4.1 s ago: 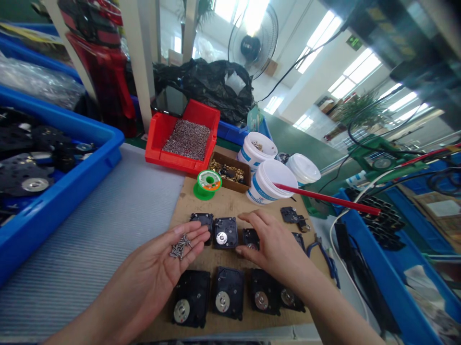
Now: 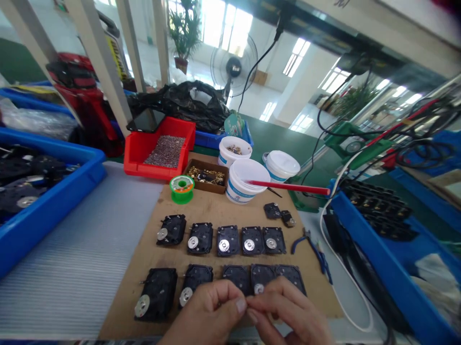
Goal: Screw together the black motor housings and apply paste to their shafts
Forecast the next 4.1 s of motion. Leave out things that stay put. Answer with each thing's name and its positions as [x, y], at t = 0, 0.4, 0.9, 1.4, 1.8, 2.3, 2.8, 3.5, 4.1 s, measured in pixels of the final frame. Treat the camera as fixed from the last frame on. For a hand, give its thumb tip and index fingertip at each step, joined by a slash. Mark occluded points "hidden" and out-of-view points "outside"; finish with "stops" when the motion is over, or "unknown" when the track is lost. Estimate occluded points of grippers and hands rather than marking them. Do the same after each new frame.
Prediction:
left hand: [248, 293]/[240, 313] [232, 258]/[248, 242] [236, 255]/[249, 244] [234, 253]/[249, 245] [253, 264]/[261, 279] [268, 288]/[271, 302] [292, 299]/[278, 313] [267, 254]/[275, 250] [267, 247]/[272, 244]
right hand: [257, 305]/[249, 308] [263, 253]/[260, 257] [261, 251]/[260, 257] [261, 249]/[263, 254] [274, 327]/[257, 302] [271, 326]/[258, 319] [294, 307]/[287, 309] [294, 257]/[290, 261] [283, 249]/[281, 253]

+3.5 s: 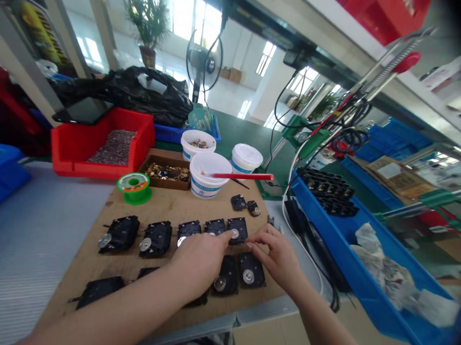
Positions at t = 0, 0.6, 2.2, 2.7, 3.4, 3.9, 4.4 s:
right hand: [250, 245]/[247, 250] [245, 240]/[243, 243] outside outside [93, 291]/[82, 299] [94, 300]/[84, 307] [95, 300]/[86, 307]

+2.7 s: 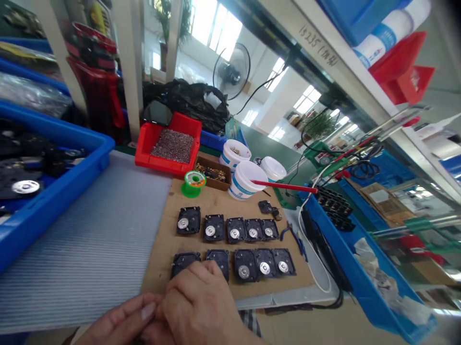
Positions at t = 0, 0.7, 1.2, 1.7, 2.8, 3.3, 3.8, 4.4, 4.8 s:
handful of small silver screws: hidden hidden hidden hidden [129, 327] hidden hidden [146, 321] [160, 341]
right hand: [137, 317]/[167, 316] [192, 256]/[185, 260] [185, 264]/[179, 269] [185, 265]/[178, 269] [149, 316]/[152, 323] [198, 255]/[196, 263] [195, 263]/[194, 277] [200, 267]/[194, 260] [185, 322]/[173, 326]

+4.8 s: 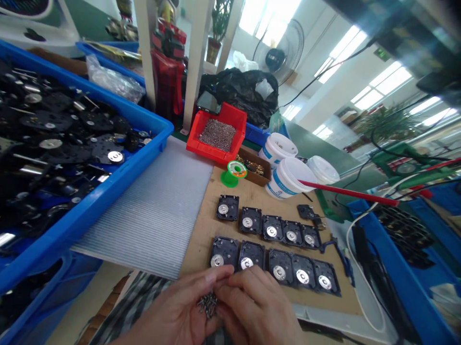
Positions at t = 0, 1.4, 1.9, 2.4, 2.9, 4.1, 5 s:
handful of small silver screws: [208, 304] hidden hidden [230, 299] [235, 299] hidden hidden
left hand: [218, 277]/[230, 271] [233, 304]/[251, 270] [225, 305]/[247, 270] [248, 270]/[259, 281] [239, 265]/[259, 270] [243, 292]/[253, 267] unknown
right hand: [225, 296]/[215, 296] [252, 245]/[247, 248] [249, 245]/[245, 251] [284, 262]/[275, 253] [259, 308]/[251, 304] [266, 245]/[261, 250] [289, 252]/[277, 243]

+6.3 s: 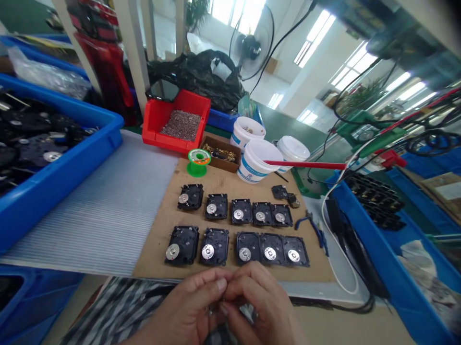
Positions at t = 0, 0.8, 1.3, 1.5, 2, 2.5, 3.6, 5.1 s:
handful of small silver screws: hidden hidden hidden hidden [217, 275] [223, 290] hidden [253, 283]
left hand: [233, 281]/[235, 281] [244, 285]/[251, 261] unknown
right hand: [233, 298]/[228, 308] [248, 233]/[244, 235] [245, 238]/[242, 243] [245, 237]/[242, 244] [273, 265]/[264, 252] [246, 286]/[237, 291] [258, 236]/[254, 246] [268, 286]/[260, 292]

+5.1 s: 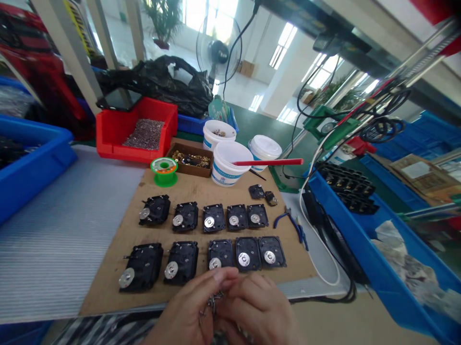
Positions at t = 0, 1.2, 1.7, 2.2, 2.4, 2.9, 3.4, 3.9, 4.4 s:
left hand: [226, 274]/[235, 278] [235, 303]/[247, 263] [237, 262]/[248, 262] [218, 268]/[233, 268] [227, 276]/[236, 273] [232, 298]/[249, 262] [236, 303]/[249, 260] [219, 308]/[244, 261] [194, 307]/[222, 267]
right hand: [226, 304]/[221, 312] [246, 246]/[242, 249] [268, 251]/[260, 235] [229, 297]/[221, 298] [235, 298]/[228, 305] [257, 237]/[254, 240] [254, 242]/[251, 250] [261, 230]/[255, 230] [227, 239]/[225, 244]

